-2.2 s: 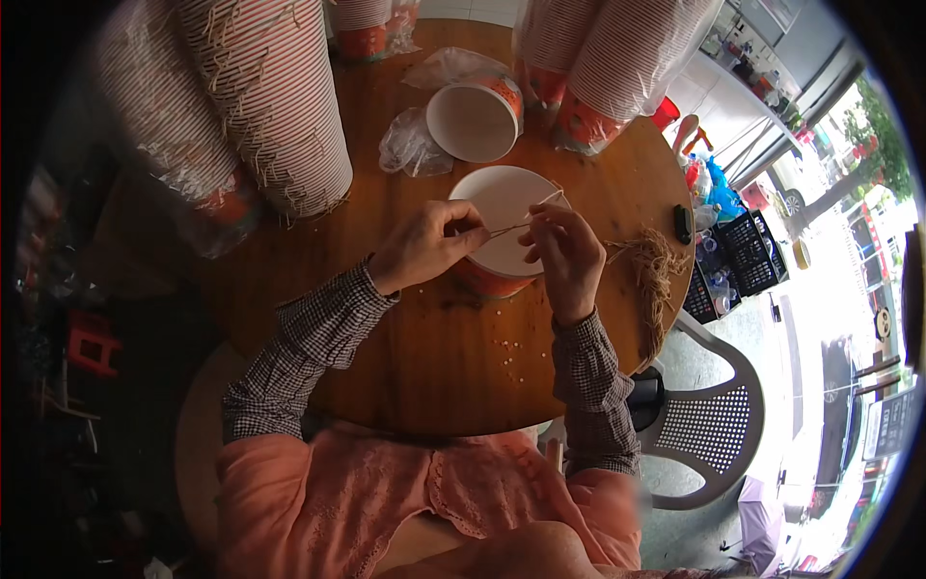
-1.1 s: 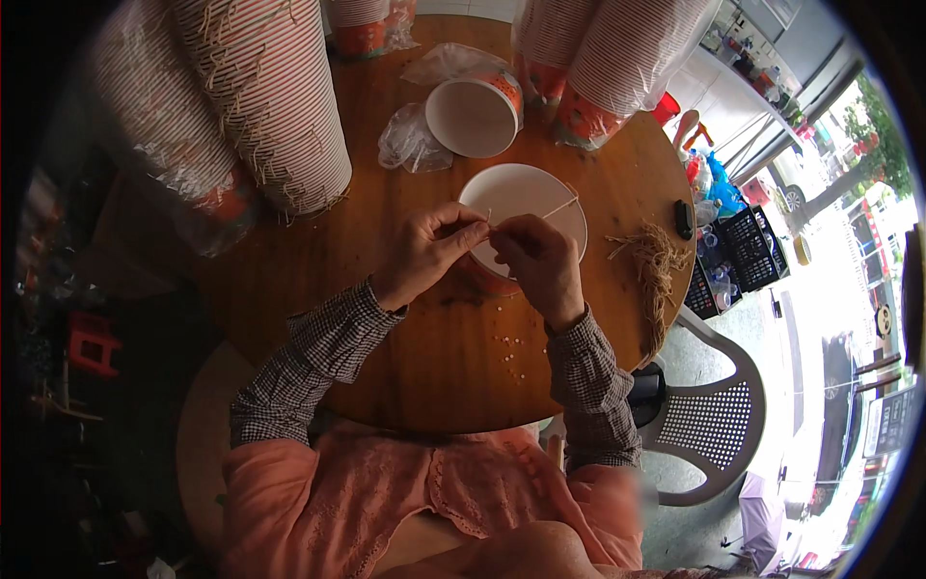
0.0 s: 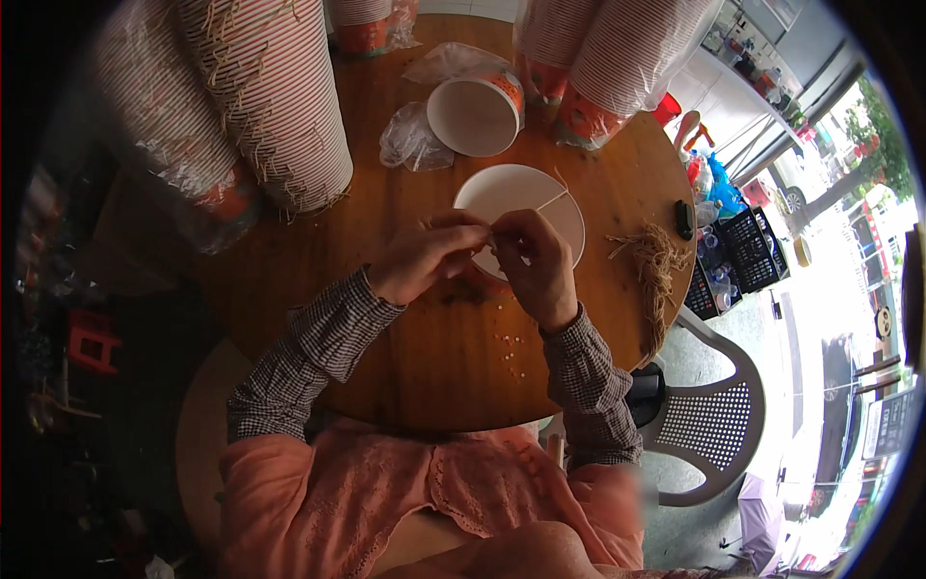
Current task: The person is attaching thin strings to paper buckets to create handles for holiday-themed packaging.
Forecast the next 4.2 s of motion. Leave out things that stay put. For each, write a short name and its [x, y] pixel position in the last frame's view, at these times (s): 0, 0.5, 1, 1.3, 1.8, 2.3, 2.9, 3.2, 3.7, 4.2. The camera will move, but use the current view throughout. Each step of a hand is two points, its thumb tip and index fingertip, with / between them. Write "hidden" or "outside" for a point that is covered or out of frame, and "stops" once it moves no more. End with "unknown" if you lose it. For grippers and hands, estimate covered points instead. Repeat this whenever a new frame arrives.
orange Halloween paper bucket: [518, 223] [511, 224] [511, 228] [510, 230] [509, 231] [506, 255] [518, 229] [520, 228] [525, 217] outside
thin twine string: [547, 203] [537, 205] [501, 233] [500, 237] [511, 223] [508, 237] [547, 249] [526, 279] [576, 181] hidden
left hand: [478, 231]/[485, 237] [476, 229]/[489, 235] [478, 241]/[481, 242] [469, 252]/[469, 253] [501, 231]/[497, 216] [480, 253]/[471, 248] [477, 252]/[473, 247] [479, 256]/[480, 245] [493, 218]/[492, 212] unknown
right hand: [498, 237]/[499, 226] [502, 236]/[501, 225] [514, 229]/[514, 222] [521, 226]/[522, 223] [525, 225]/[525, 220] [538, 233]/[542, 220] [592, 259]/[595, 252] [526, 328]/[516, 303] [556, 301]/[549, 283] [550, 218]/[544, 209]

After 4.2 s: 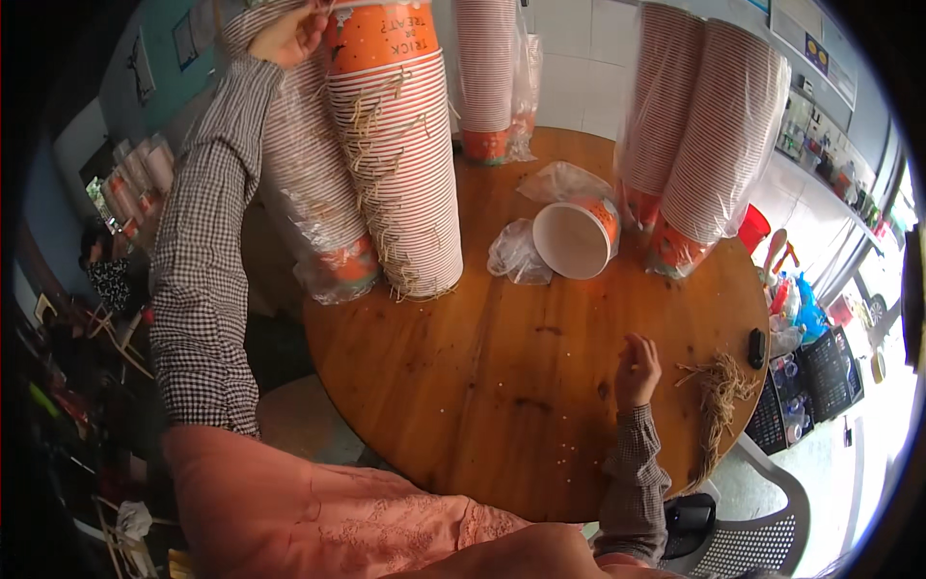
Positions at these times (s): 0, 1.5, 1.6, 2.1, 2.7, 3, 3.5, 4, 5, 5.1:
orange Halloween paper bucket: [574, 239] [585, 242] [595, 240] [596, 235] [601, 247] [581, 273] [562, 310] [558, 304] [565, 292] [565, 292]
thin twine string: hidden hidden hidden hidden hidden hidden [704, 377] [663, 388] [607, 371] [614, 398]
bundle of twine strings: [719, 398] [719, 398] [719, 398] [719, 398] [719, 398] [719, 398] [734, 398] [719, 398] [701, 390] [701, 390]
left hand: outside/[325, 4] [555, 248]/[543, 225] [562, 246]/[553, 233] [567, 250]/[560, 243] [564, 248]/[556, 241] [548, 264]/[545, 249] [512, 308]/[517, 286] [513, 314]/[510, 285] [582, 395]/[578, 389] [580, 396]/[573, 395]
right hand: [634, 344]/[630, 335] [619, 275]/[627, 278] [623, 275]/[634, 276] [632, 262]/[641, 265] [625, 282]/[638, 255] [673, 330]/[670, 318] [704, 386]/[706, 382] [615, 409]/[620, 394] [615, 394]/[614, 384] [647, 398]/[647, 390]

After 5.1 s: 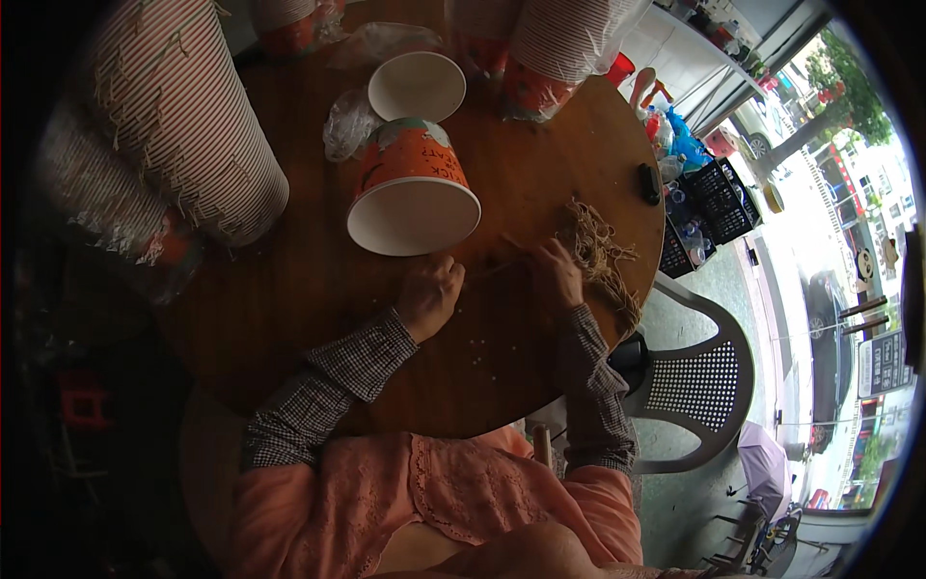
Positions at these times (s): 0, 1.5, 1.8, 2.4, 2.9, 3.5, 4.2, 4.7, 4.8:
orange Halloween paper bucket: [412, 188] [412, 188] [412, 188] [412, 188] [412, 188] [392, 185] [380, 185] [393, 188] [392, 188]
thin twine string: [496, 269] [487, 261] [482, 250] [488, 257] [489, 254] [472, 208] [483, 250] stops
left hand: [458, 280]/[450, 282] [403, 273]/[402, 272] [399, 275]/[399, 276] [400, 276]/[399, 275] [403, 275]/[402, 268] [432, 254]/[418, 225] [368, 248]/[364, 228] [368, 249]/[367, 239] [368, 250]/[367, 238]
right hand: [534, 257]/[530, 249] [420, 285]/[422, 275] [420, 285]/[423, 275] [424, 281]/[427, 274] [428, 280]/[428, 275] [478, 211]/[469, 208] [412, 255]/[410, 249] stops

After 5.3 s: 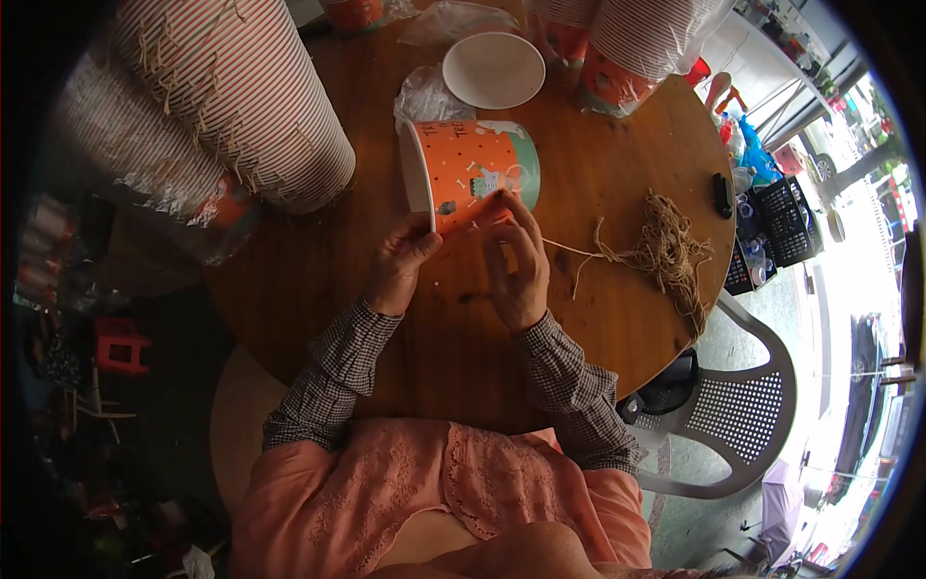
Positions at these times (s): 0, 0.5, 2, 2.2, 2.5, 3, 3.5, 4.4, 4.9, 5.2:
thin twine string: [558, 246] [551, 245] [553, 258] [553, 256] [552, 253] [550, 253] [554, 253] [548, 256] stops
left hand: [436, 230]/[442, 213] [437, 234]/[444, 217] [452, 247]/[447, 221] [440, 244]/[434, 234] [445, 250]/[434, 268] [450, 250]/[448, 257] [461, 262]/[454, 264] [454, 263]/[451, 259] [449, 256]/[435, 230] [450, 251]/[446, 224]
right hand: [492, 239]/[492, 231] [472, 255]/[465, 245] [483, 254]/[482, 244] [485, 250]/[485, 242] [477, 265]/[475, 254] [476, 265]/[476, 255] [479, 265]/[482, 256] [475, 272]/[477, 262] [483, 254]/[487, 247] [477, 250]/[483, 241]

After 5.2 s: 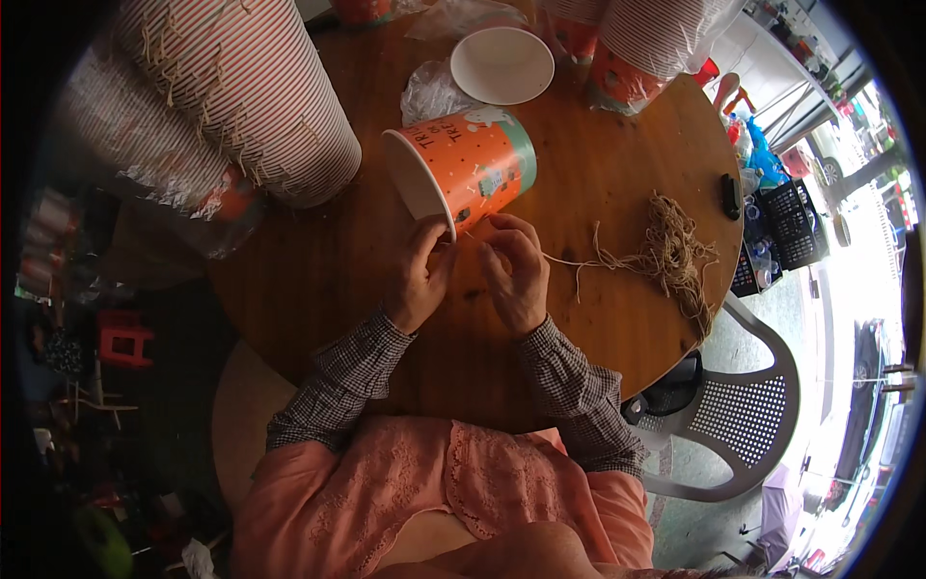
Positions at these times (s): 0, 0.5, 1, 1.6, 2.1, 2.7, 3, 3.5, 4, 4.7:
orange Halloween paper bucket: [460, 168] [458, 170] [474, 170] [432, 217] [504, 167] [514, 157] [527, 153] [524, 141] [524, 143] [521, 155]
thin twine string: [557, 261] [557, 260] [553, 252] [468, 239] [487, 238] [509, 230] [516, 217] [507, 211] [506, 215] [506, 221]
bundle of twine strings: [679, 255] [679, 255] [679, 255] [643, 271] [634, 271] stops
left hand: [456, 247]/[453, 220] [457, 248]/[456, 222] [454, 248]/[451, 238] [415, 235]/[414, 232] [477, 215]/[479, 213] [499, 235]/[505, 226] [503, 231]/[507, 226] [490, 194]/[495, 199] [491, 197]/[497, 199] [483, 208]/[492, 201]
right hand: [484, 247]/[490, 238] [481, 247]/[487, 237] [468, 250]/[479, 227] [496, 236]/[498, 227] [497, 254]/[497, 244] [519, 237]/[519, 227] [535, 219]/[535, 211] [514, 235]/[525, 224] [522, 235]/[526, 223] [525, 237]/[527, 230]

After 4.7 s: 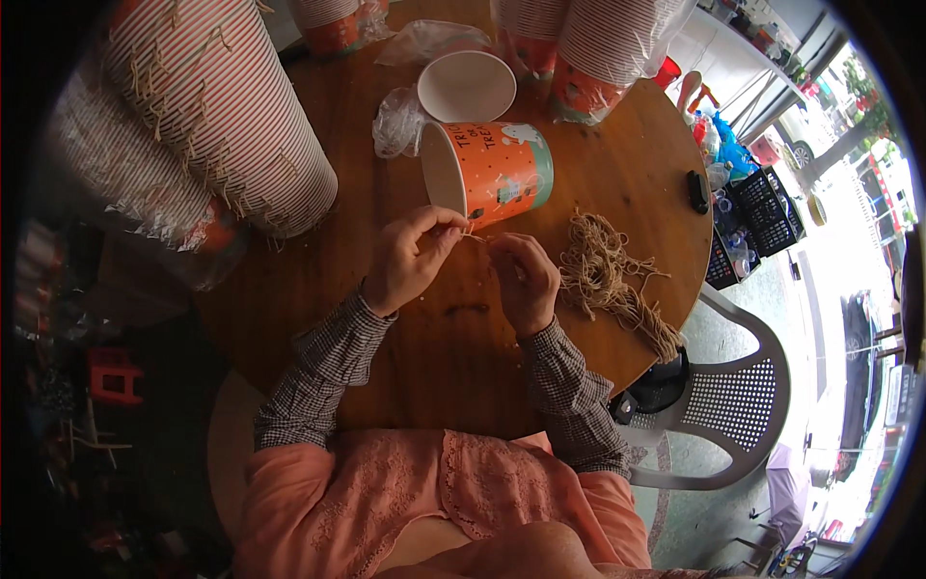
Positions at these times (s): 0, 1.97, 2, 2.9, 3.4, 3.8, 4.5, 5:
thin twine string: [477, 237] [496, 241] [496, 241] [507, 257] [504, 245] [492, 246] [497, 239] [500, 238]
left hand: [455, 226]/[462, 220] [493, 249]/[498, 247] [492, 248]/[497, 246] [487, 234]/[487, 233] [492, 243]/[493, 232] [482, 243]/[488, 250] [487, 240]/[492, 240] [484, 235]/[486, 235]
right hand: [496, 251]/[498, 244] [501, 241]/[500, 239] [503, 240]/[501, 239] [504, 250]/[511, 245] [506, 250]/[513, 244] [501, 247]/[503, 242] [506, 247]/[508, 239] [516, 238]/[511, 233]

